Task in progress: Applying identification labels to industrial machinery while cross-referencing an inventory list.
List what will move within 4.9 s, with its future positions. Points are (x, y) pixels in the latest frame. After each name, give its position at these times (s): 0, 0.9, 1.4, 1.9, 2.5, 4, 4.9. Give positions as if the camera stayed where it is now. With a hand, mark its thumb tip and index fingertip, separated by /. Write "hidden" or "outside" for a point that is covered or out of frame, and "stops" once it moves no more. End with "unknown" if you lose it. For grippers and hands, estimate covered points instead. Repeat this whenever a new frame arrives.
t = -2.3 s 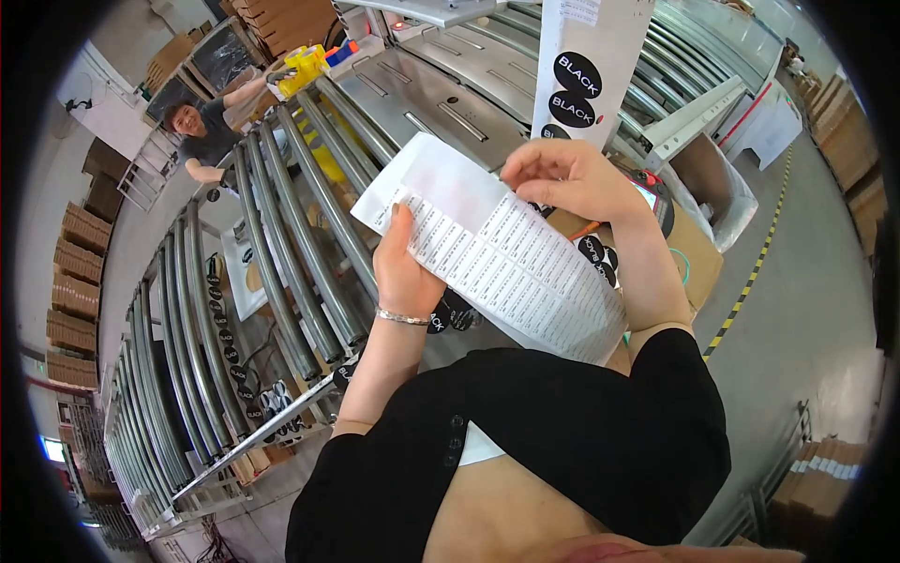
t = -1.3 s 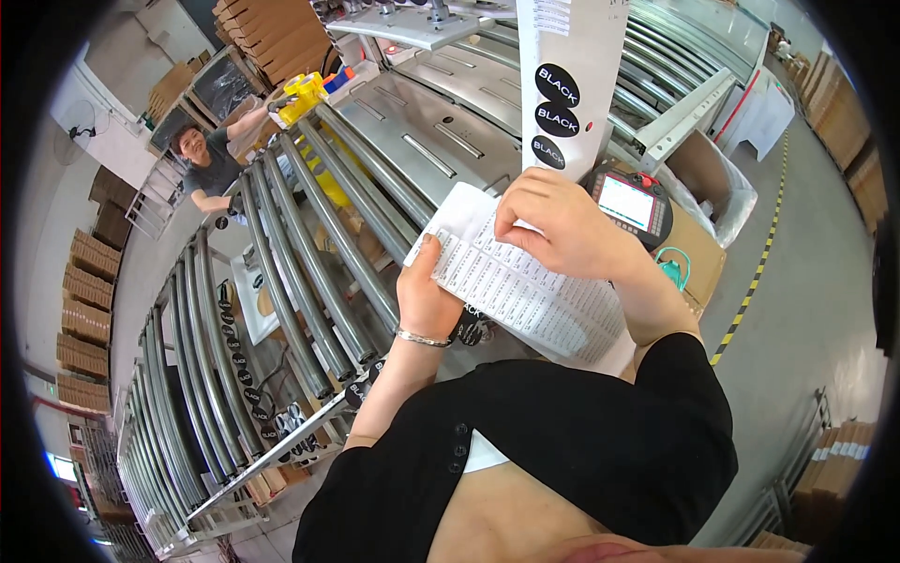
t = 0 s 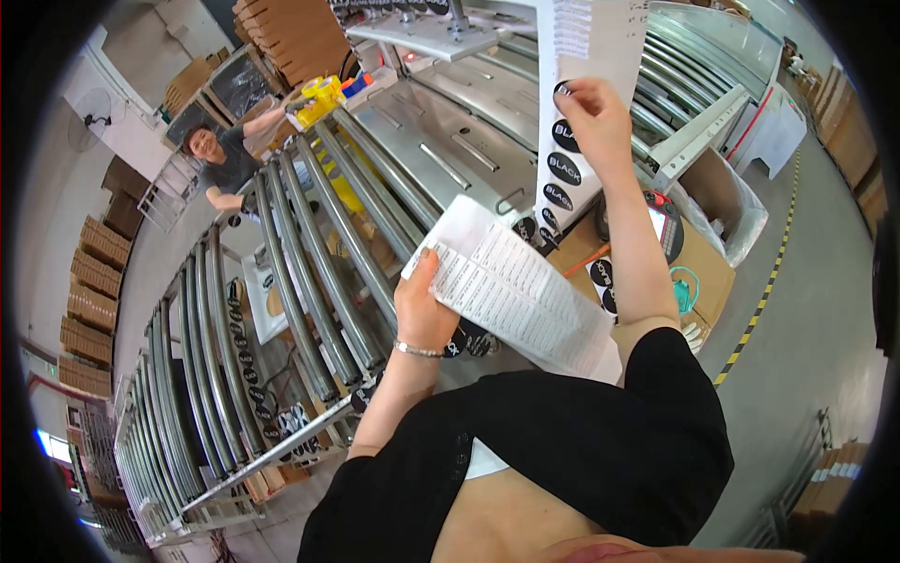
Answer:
small white printed label: hidden (498, 240) (583, 75) (571, 62) (573, 64) hidden hidden
small white printed label: hidden hidden hidden hidden hidden (488, 261) (583, 59)
right hand: (557, 101)/(568, 87) (520, 230)/(516, 224) (581, 77)/(593, 66) (559, 62)/(592, 59) (571, 67)/(611, 66) (506, 249)/(513, 243) (577, 58)/(609, 50)

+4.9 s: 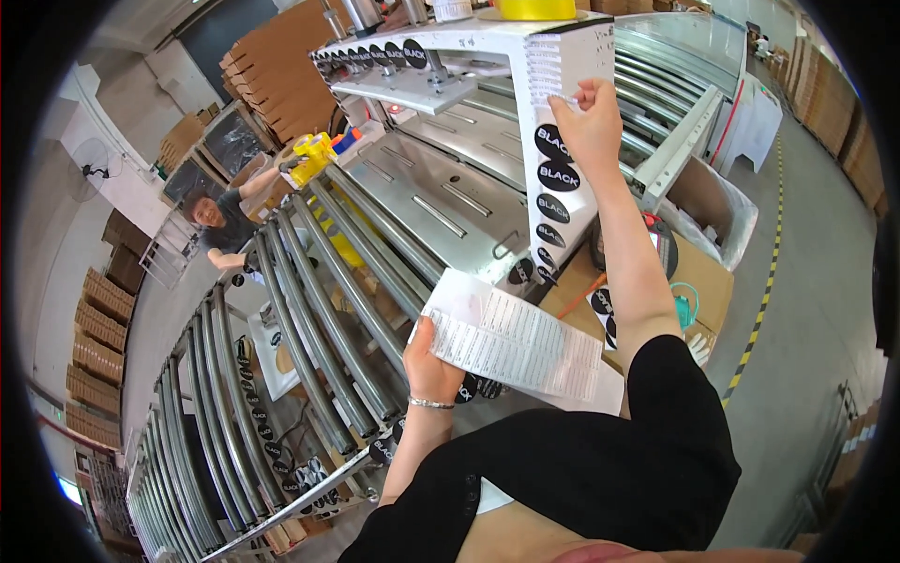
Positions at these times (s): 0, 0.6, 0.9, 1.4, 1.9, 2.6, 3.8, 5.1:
white sheet of printed labels: (520, 342) (522, 345) (518, 342) (509, 344) (498, 346) (522, 353) stops
small white printed label: hidden hidden hidden hidden hidden (548, 215) (551, 108) hidden
right hand: (554, 102)/(583, 88) (539, 116)/(565, 105) (539, 114)/(565, 104) (539, 113)/(569, 102) (520, 309)/(505, 283) (558, 225)/(561, 185) (549, 107)/(556, 110) (528, 303)/(515, 293)

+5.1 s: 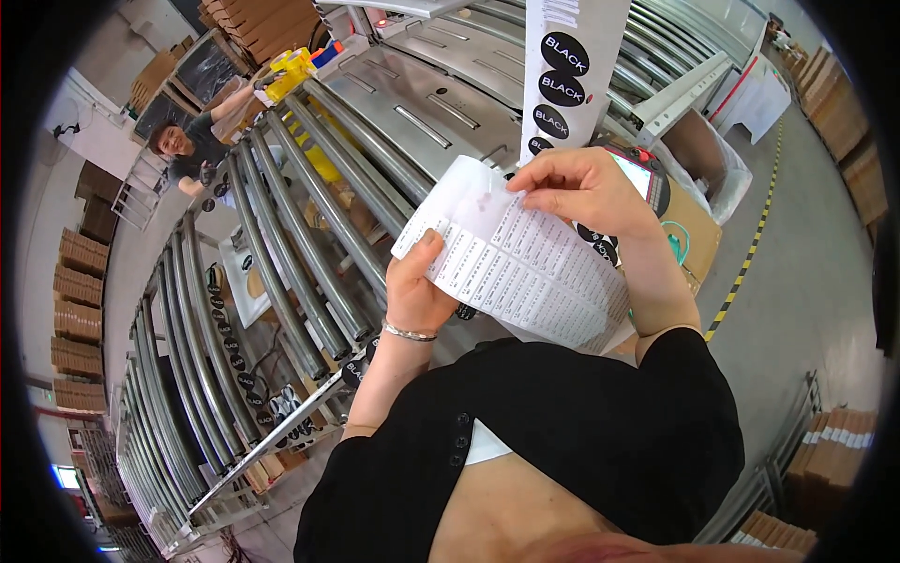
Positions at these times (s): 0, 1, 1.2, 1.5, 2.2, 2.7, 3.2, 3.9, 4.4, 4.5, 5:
white sheet of printed labels: (515, 259) (508, 260) (505, 258) (502, 255) (509, 261) (500, 256) (502, 252) (482, 240) (449, 272) (459, 270) (510, 226)
small white printed label: (509, 211) (551, 55) (552, 44) (545, 30) (553, 9) outside hidden hidden hidden hidden hidden
right hand: (531, 204)/(517, 191) (563, 57)/(562, 31) (558, 45)/(566, 25) (555, 32)/(563, 10) (560, 8)/outside outside outside (495, 45)/(465, 24) (466, 212)/(445, 199) (476, 210)/(457, 197) (520, 186)/(515, 177)

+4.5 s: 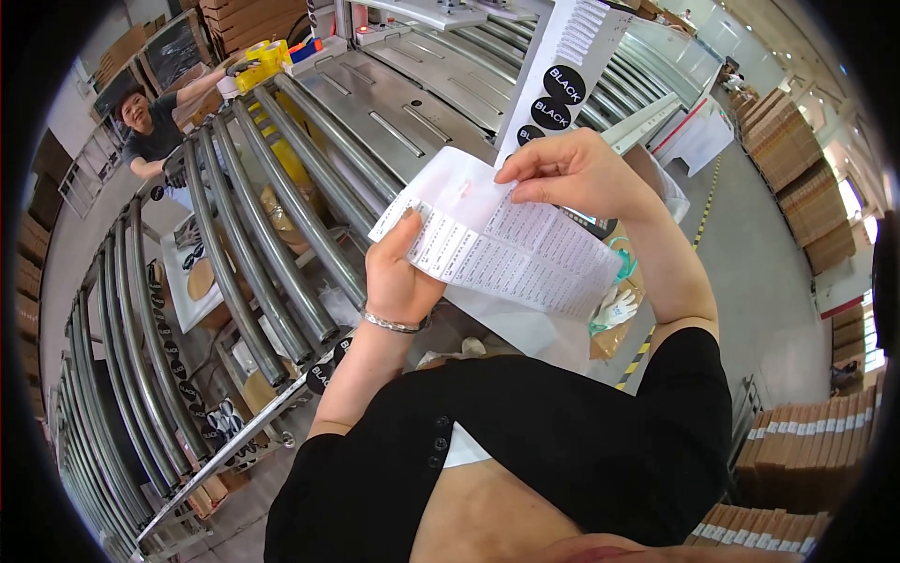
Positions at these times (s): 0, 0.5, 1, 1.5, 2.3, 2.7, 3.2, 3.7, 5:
white sheet of printed labels: (495, 248) (543, 212) (516, 214) (509, 226) (511, 226) (511, 226) (516, 209) (524, 215) (521, 240)
small white printed label: hidden (529, 195) (508, 180) outside outside hidden hidden hidden hidden
small white printed label: hidden hidden hidden hidden hidden hidden (504, 166) (508, 171) outside
right hand: (521, 194)/(506, 181) (553, 180)/(551, 172) (530, 170)/(525, 158) outside outside outside (527, 152)/(515, 139) (523, 151)/(506, 139) outside

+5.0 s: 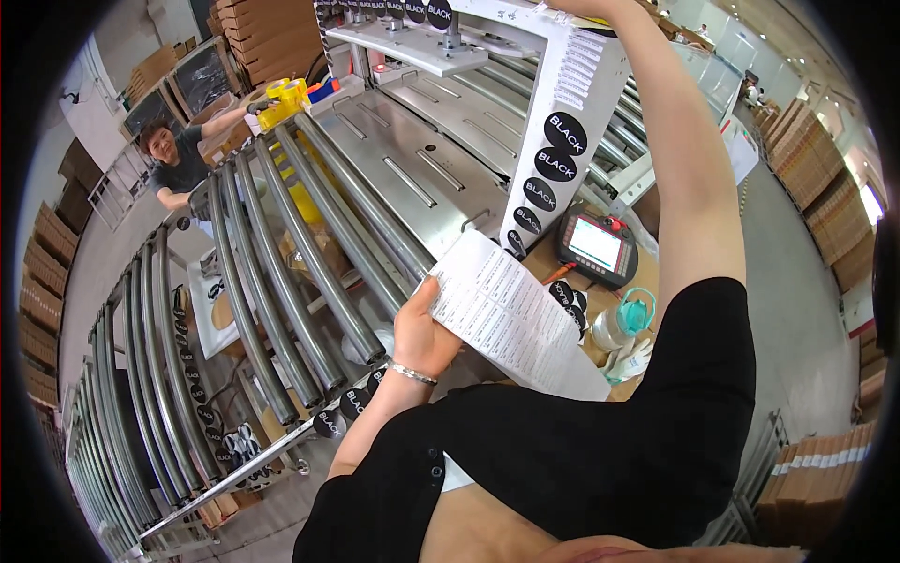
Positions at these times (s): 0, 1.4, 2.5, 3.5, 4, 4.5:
white sheet of printed labels: (512, 312) (497, 305) (507, 339) (557, 364) (492, 367) (469, 375)
left hand: (431, 276)/(458, 261) (456, 284)/(480, 271) (441, 317)/(468, 301) (507, 326)/(541, 318) (433, 341)/(470, 323) (410, 362)/(440, 337)
right hand: outside (523, 256)/(500, 224) (635, 223)/(630, 156) (819, 256)/(819, 242) (739, 228)/(753, 80) (740, 202)/(748, 170)

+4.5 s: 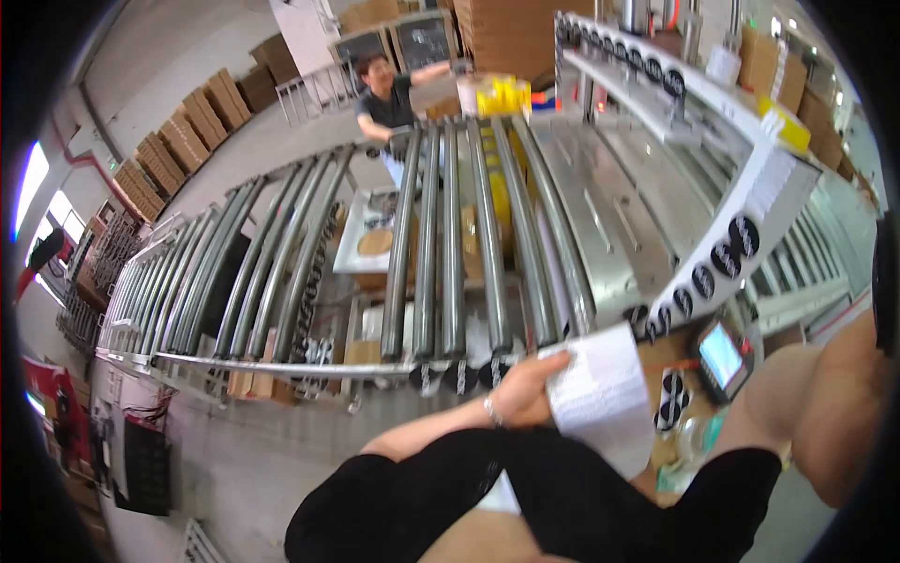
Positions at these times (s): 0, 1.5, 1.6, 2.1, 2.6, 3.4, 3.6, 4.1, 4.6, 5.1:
white sheet of printed labels: (600, 391) (614, 375) (610, 369) (607, 372) (621, 367) (608, 372) (615, 358) (611, 359) (611, 355) (624, 372)
small white printed label: hidden hidden hidden hidden hidden hidden hidden hidden (621, 334) (782, 122)
left hand: (568, 353)/(596, 351) (589, 342)/(616, 343) (583, 342)/(610, 341) (571, 339)/(600, 336) (580, 325)/(611, 321) (569, 333)/(593, 320) (568, 323)/(597, 315) (575, 326)/(597, 316) (580, 320)/(603, 316) (586, 319)/(608, 316)
right hand: (848, 362)/(863, 335) (744, 351)/(749, 319) (801, 344)/(815, 301) (807, 301)/(813, 300) (654, 339)/(650, 314) (645, 339)/(640, 321) (647, 326)/(642, 303) (641, 321)/(640, 309) (639, 336)/(638, 330) (790, 112)/(796, 110)

